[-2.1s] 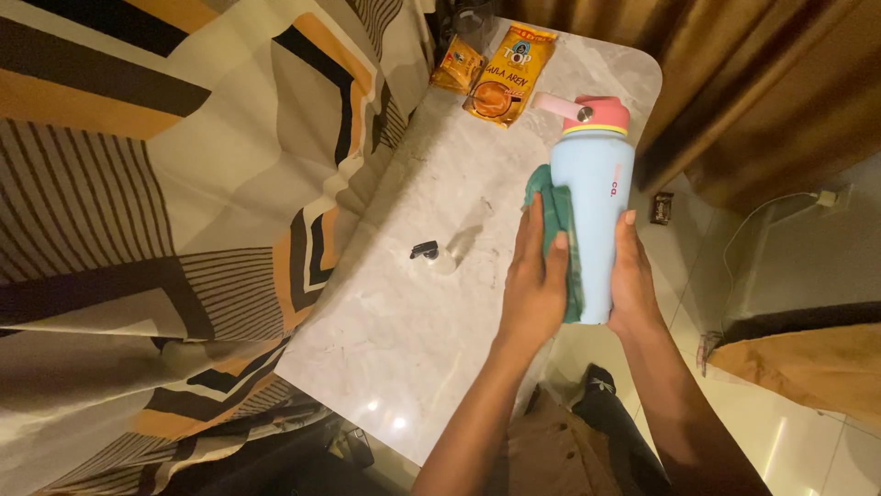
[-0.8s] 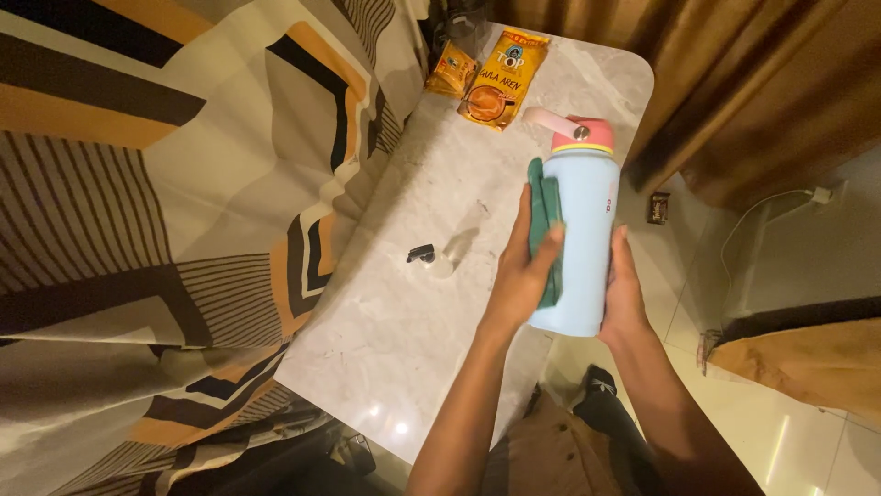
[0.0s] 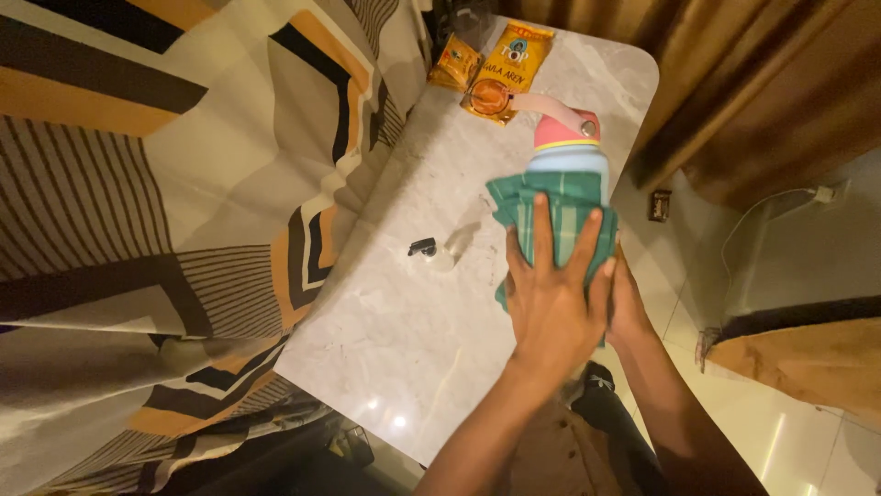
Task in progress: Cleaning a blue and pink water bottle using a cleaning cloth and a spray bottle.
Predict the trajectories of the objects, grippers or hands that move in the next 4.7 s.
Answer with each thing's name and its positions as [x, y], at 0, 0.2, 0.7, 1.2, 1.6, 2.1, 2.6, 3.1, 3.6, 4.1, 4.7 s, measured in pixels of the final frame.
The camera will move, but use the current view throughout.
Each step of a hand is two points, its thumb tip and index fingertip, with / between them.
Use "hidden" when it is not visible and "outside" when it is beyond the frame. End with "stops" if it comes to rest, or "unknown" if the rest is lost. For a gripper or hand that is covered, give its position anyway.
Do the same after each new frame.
blue water bottle with pink lid: [567, 207] [566, 232] [573, 229] [595, 209] [638, 178] [736, 165] [812, 143] [830, 130] [811, 141] [724, 137] [690, 172]
green plaid cloth: [553, 227] [545, 194] [548, 184] [573, 232] [632, 187] [735, 143] [806, 174] [762, 186] [783, 165] [775, 176] [765, 117]
left hand: [609, 266]/[597, 213] [598, 230]/[587, 174] [557, 178]/[530, 136] [592, 247]/[552, 190] [692, 227]/[692, 159] [761, 130]/[717, 71] [843, 221]/[813, 143] [784, 166]/[742, 121] [835, 144]/[769, 93] [826, 198]/[751, 117] [820, 163]/[859, 85]
right hand: [617, 240]/[574, 226] [603, 242]/[573, 221] [613, 235]/[572, 228] [642, 225]/[598, 217] [691, 210]/[649, 185] [808, 183]/[736, 160] [866, 181]/[785, 166] outside/[798, 145] outside/[799, 146] [786, 183]/[730, 187] [742, 203]/[696, 186]

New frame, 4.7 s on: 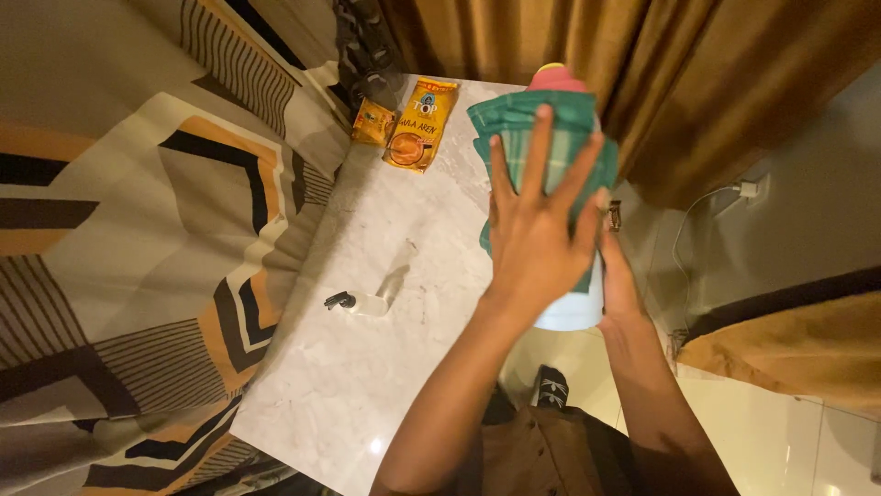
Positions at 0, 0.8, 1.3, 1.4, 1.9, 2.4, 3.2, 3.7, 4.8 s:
blue water bottle with pink lid: [562, 200] [573, 192] [563, 193] [561, 199] [575, 202] [556, 191] [573, 206] [555, 180] [384, 148]
green plaid cloth: [545, 165] [543, 228] [538, 186] [534, 172] [536, 196] [535, 220] [542, 150] [527, 243] [371, 194]
left hand: [601, 197]/[600, 134] [568, 248]/[536, 186] [597, 212]/[585, 151] [590, 195]/[577, 132] [543, 182]/[515, 135] [565, 227]/[506, 174] [566, 144]/[532, 89] [569, 258]/[497, 192] [403, 202]/[339, 171]
right hand: [605, 224]/[573, 211] [615, 213]/[576, 212] [597, 214]/[564, 196] [599, 212]/[561, 196] [633, 217]/[578, 207] [602, 211]/[577, 195] [609, 217]/[585, 218] [583, 209]/[571, 184] [402, 207]/[392, 134]

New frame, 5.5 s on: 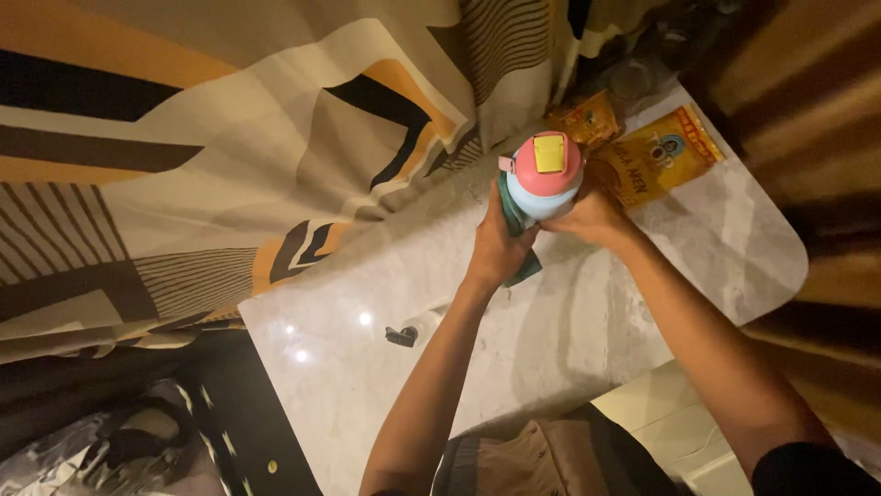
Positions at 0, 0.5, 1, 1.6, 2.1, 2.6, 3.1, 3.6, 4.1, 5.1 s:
blue water bottle with pink lid: [544, 179] [531, 133] [525, 115] [541, 115] stops
green plaid cloth: [516, 231] [510, 172] [504, 150] [533, 201] [561, 215] [560, 208] [571, 233] [547, 284] [530, 330] [516, 308]
small orange sachet: [589, 121] [589, 121] [589, 121] [628, 165] [612, 163] stops
large orange TOP coffee packet: [652, 160] [652, 160] [652, 160] [652, 160] [664, 157] [648, 145] [626, 142] stops
left hand: [536, 229]/[494, 175] [525, 168]/[482, 121] [521, 142]/[480, 99] [519, 202]/[503, 175] [546, 220]/[536, 193] [546, 215]/[536, 186] [540, 239]/[535, 209] [513, 278]/[512, 252] [491, 321]/[483, 286] [505, 341]/[499, 305]
right hand: [537, 224]/[544, 168] [529, 160]/[531, 97] [525, 137]/[521, 88] [568, 195]/[588, 153] [591, 222]/[594, 189] [593, 208]/[587, 183] [605, 233]/[627, 192] [579, 290]/[610, 251] [558, 346]/[585, 307] [511, 341]/[528, 310]

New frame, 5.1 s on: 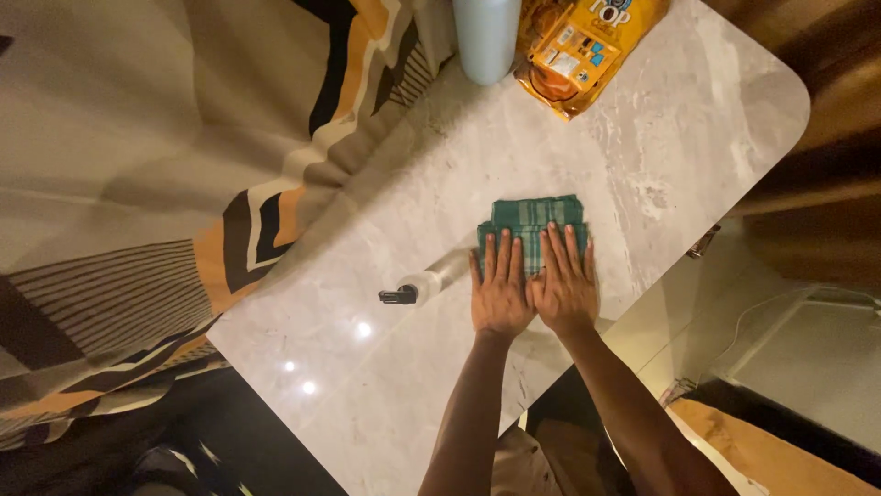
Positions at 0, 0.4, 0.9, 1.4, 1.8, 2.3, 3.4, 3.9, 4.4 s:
green plaid cloth: [533, 234] [533, 235] [528, 231] [527, 230] [527, 231] [528, 230] [529, 233] [539, 271] [520, 312]
left hand: [535, 274]/[513, 238] [533, 273]/[513, 235] [526, 270]/[508, 233] [526, 270]/[506, 231] [528, 271]/[504, 233] [527, 270]/[509, 234] [529, 273]/[510, 233] [526, 304]/[528, 264] [505, 340]/[509, 302]
right hand: [540, 274]/[547, 232] [539, 272]/[546, 232] [538, 269]/[542, 229] [536, 266]/[541, 225] [537, 265]/[541, 226] [537, 265]/[538, 226] [541, 266]/[544, 226] [533, 303]/[555, 267] [513, 340]/[536, 308]

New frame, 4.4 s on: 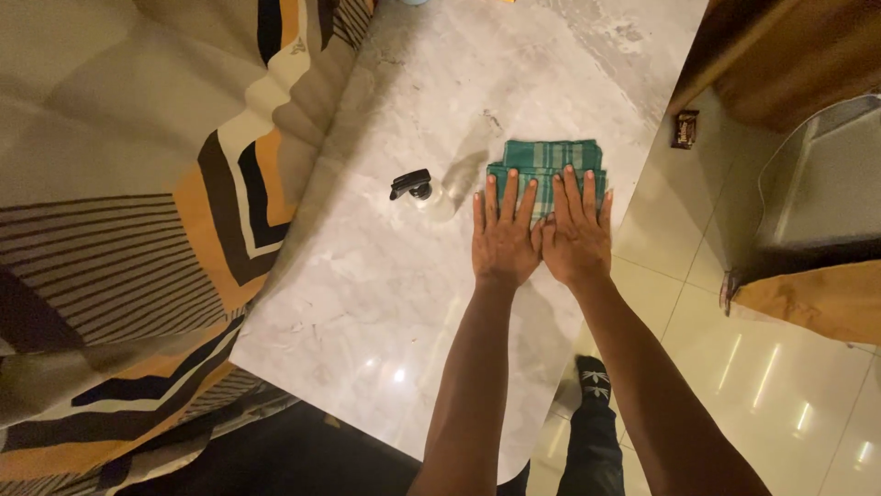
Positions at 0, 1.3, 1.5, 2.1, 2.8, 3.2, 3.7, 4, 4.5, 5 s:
green plaid cloth: [548, 180] [515, 240] [516, 247] [514, 286] [495, 328] stops
clear spray bottle with black nozzle: [427, 196] [450, 241] [464, 258] [485, 302] [526, 259] [565, 212] [539, 187] [511, 184] [470, 177] [479, 178]
left hand: [543, 219]/[532, 180] [460, 249]/[430, 228] [490, 276]/[451, 246] [519, 344]/[478, 297] [595, 311]/[494, 250] [627, 252]/[516, 166] [609, 197]/[496, 139] [563, 190]/[476, 140] [504, 189]/[440, 139] [513, 187]/[437, 131]
right hand: [551, 220]/[561, 177] [510, 269]/[505, 227] [503, 278]/[503, 238] [517, 314]/[522, 275] [482, 324]/[489, 234] [564, 259]/[547, 163] [571, 254]/[560, 126] [518, 236]/[505, 150] [463, 213]/[460, 165] [475, 213]/[473, 167]

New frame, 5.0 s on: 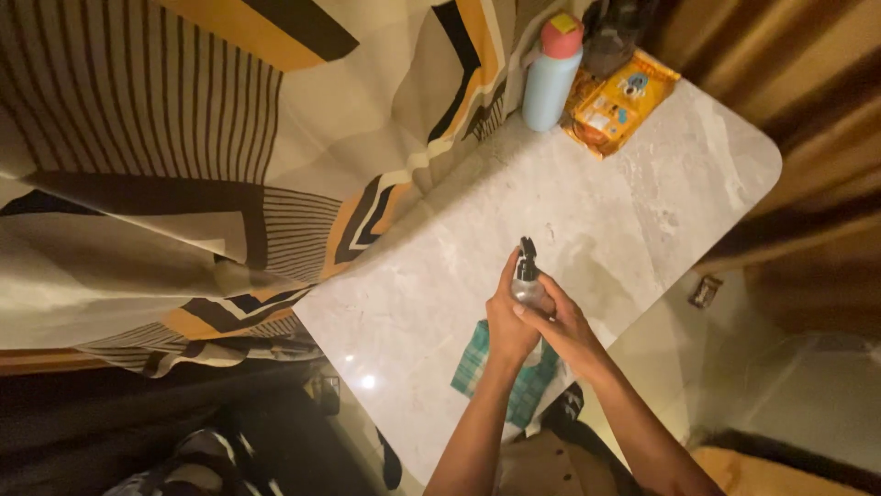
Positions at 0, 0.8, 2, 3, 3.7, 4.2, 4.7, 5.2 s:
clear spray bottle with black nozzle: [529, 284] [576, 290] [544, 327] [546, 329] [570, 326] [590, 326] [595, 328] [569, 338]
left hand: [546, 301]/[517, 249] [602, 311]/[561, 256] [564, 348]/[538, 294] [565, 350]/[541, 295] [589, 346]/[562, 293] [617, 347]/[578, 290] [622, 347]/[583, 297] [592, 359]/[563, 308]
right hand: [520, 307]/[527, 275] [578, 316]/[570, 282] [538, 352]/[548, 309] [540, 350]/[554, 312] [565, 341]/[570, 297] [588, 343]/[585, 302] [595, 343]/[598, 297] [566, 353]/[566, 317]

